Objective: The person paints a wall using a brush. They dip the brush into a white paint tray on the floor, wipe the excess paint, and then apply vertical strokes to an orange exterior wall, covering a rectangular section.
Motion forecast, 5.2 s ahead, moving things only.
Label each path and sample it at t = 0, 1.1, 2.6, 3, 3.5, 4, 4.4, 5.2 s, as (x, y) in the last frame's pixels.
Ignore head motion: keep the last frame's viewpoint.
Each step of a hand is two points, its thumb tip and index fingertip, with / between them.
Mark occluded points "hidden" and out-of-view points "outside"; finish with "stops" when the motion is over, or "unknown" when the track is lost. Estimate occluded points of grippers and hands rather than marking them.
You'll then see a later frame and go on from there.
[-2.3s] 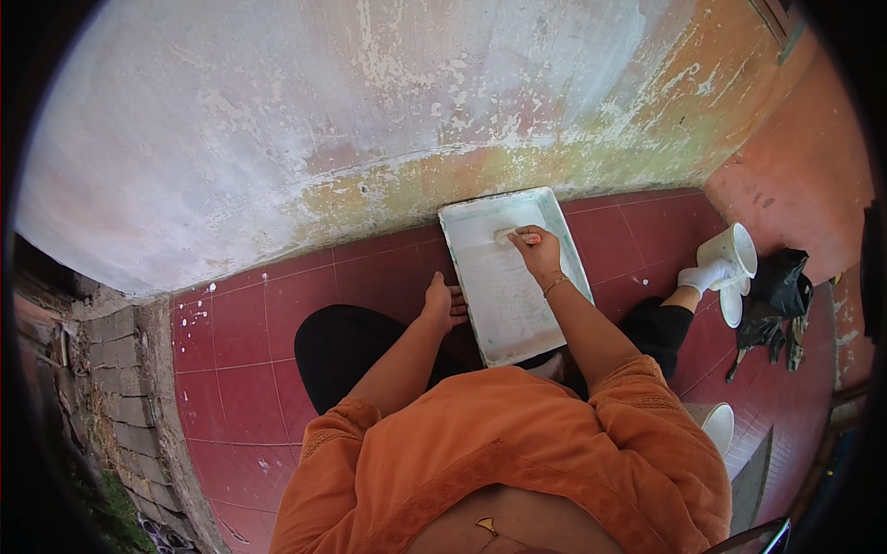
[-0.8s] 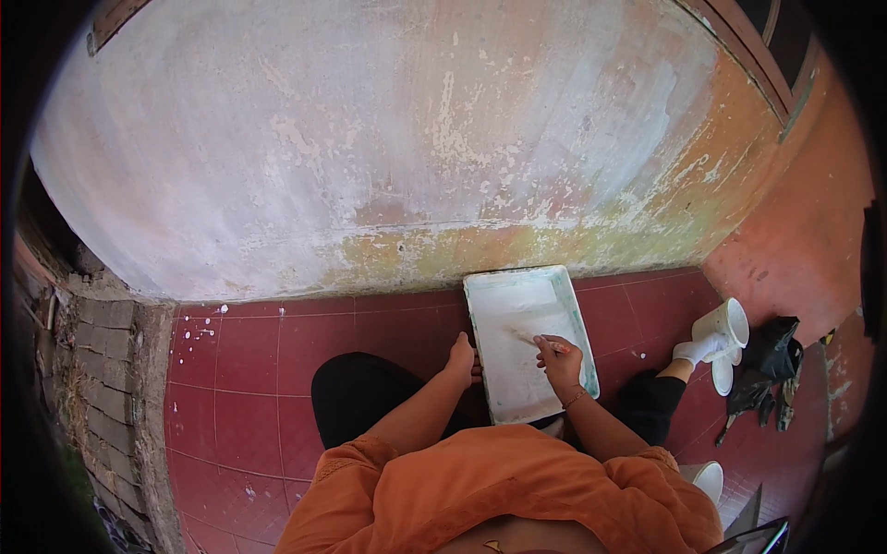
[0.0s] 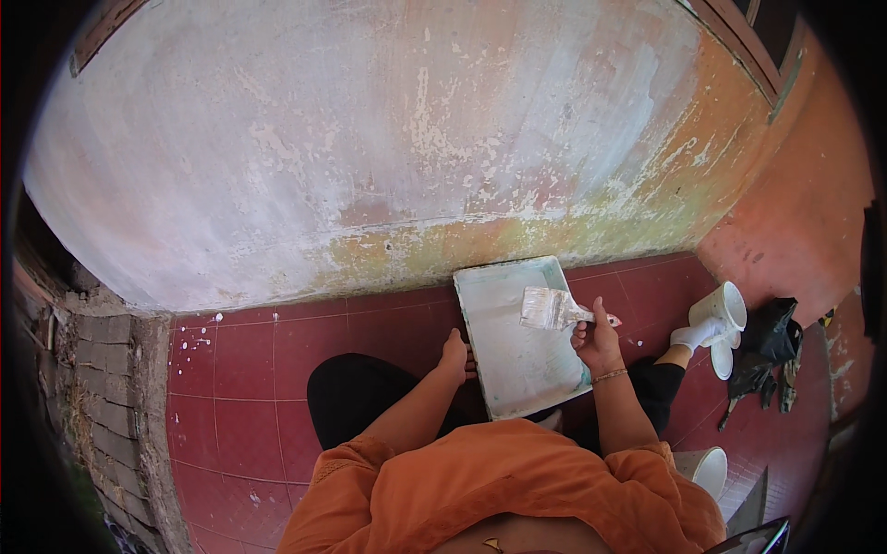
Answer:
paintbrush with orange handle: (563, 312) (422, 195) (381, 234) (370, 273) (332, 123) (342, 292) (301, 186) (324, 294)
left hand: (456, 326)/(479, 346) (462, 326)/(477, 345) (482, 324)/(490, 340) (489, 323)/(493, 339) (489, 329)/(473, 342) (495, 323)/(479, 328) (491, 329)/(466, 334) (501, 323)/(477, 317)
right hand: (598, 299)/(576, 310) (425, 242)/(427, 207) (387, 268)/(377, 241) (378, 293)/(363, 272) (337, 154)/(316, 129) (356, 317)/(344, 302) (302, 196)/(302, 184) (333, 308)/(323, 300)

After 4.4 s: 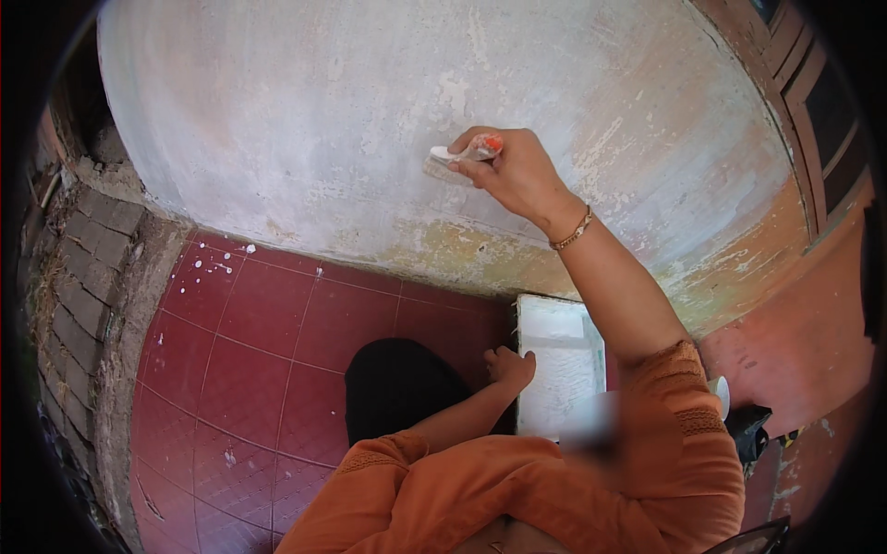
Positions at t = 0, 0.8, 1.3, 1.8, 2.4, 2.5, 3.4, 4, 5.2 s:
paintbrush with orange handle: (460, 158) (408, 271) (554, 41) (467, 251) (637, 185) (661, 184) (656, 224) (549, 300) (590, 307)
left hand: (531, 355)/(502, 353) (538, 352)/(513, 340) (532, 356)/(505, 357) (526, 360)/(500, 353) (519, 359)/(492, 355) (516, 355)/(489, 351) (489, 345)/(464, 348) (490, 346)/(469, 350) (498, 348)/(475, 352)
right hand: (459, 168)/(460, 156) (412, 288)/(404, 277) (526, 56)/(534, 43) (472, 291)/(462, 270) (634, 202)/(636, 184) (651, 201)/(657, 182) (647, 246)/(653, 228) (543, 328)/(542, 310) (581, 319)/(588, 307)

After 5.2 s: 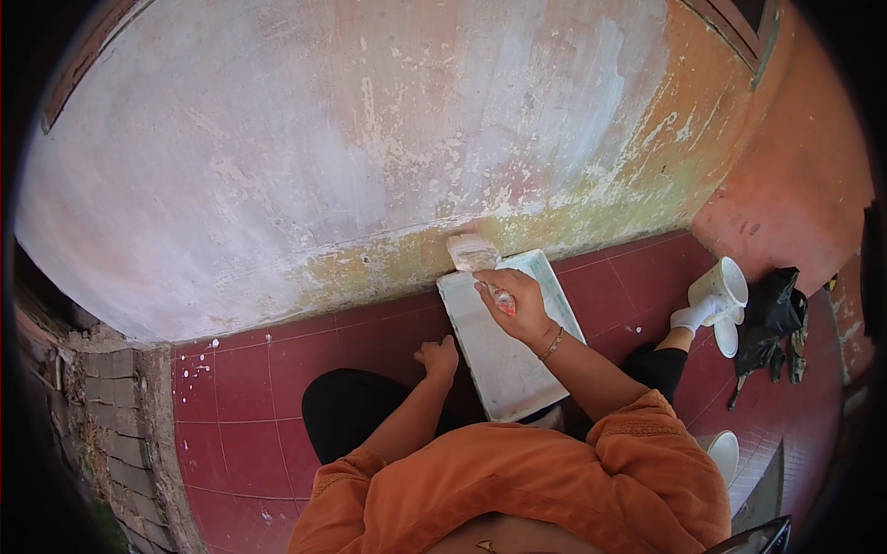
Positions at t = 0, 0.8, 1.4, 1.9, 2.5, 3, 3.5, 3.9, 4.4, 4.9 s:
paintbrush with orange handle: (484, 270) (449, 287) (442, 67) (438, 250) (383, 93) (394, 146) (380, 256) outside (320, 245) (287, 117)
right hand: (481, 287)/(478, 272) (445, 307)/(447, 294) (435, 83)/(433, 74) (432, 279)/(434, 262) (371, 89)/(379, 95) (376, 189)/(383, 166) (380, 257)/(388, 252) (271, 1)/(291, 1) (323, 282)/(319, 259) (272, 107)/(291, 112)

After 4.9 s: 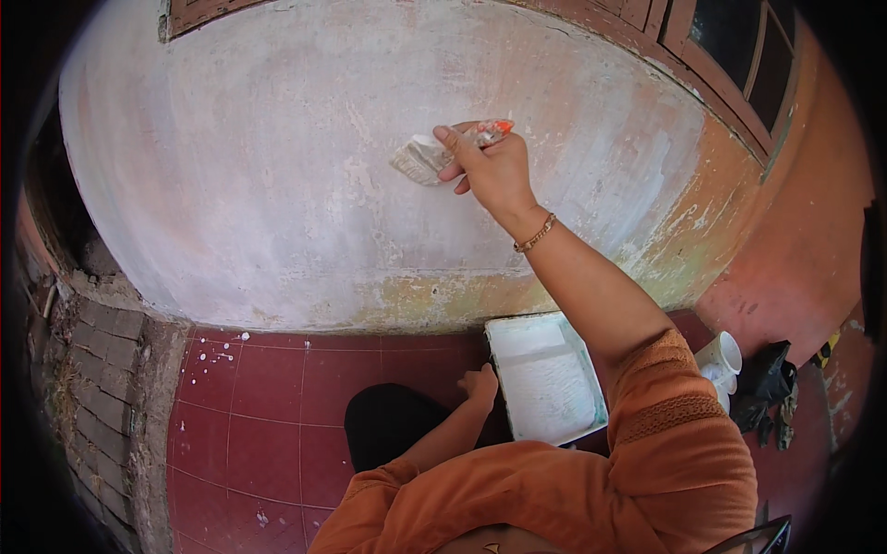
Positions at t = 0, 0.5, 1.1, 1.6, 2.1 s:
paintbrush with orange handle: (443, 150) (576, 40) (507, 171) (526, 202) (579, 384)
left hand: (487, 366)/(473, 376) (478, 375)/(478, 371) (479, 371)/(469, 374) (464, 337)/(470, 345) (751, 451)/(675, 511)
right hand: (439, 137)/(442, 146) (562, 55)/(572, 37) (517, 194)/(514, 173) (522, 228)/(526, 209) (574, 397)/(575, 390)

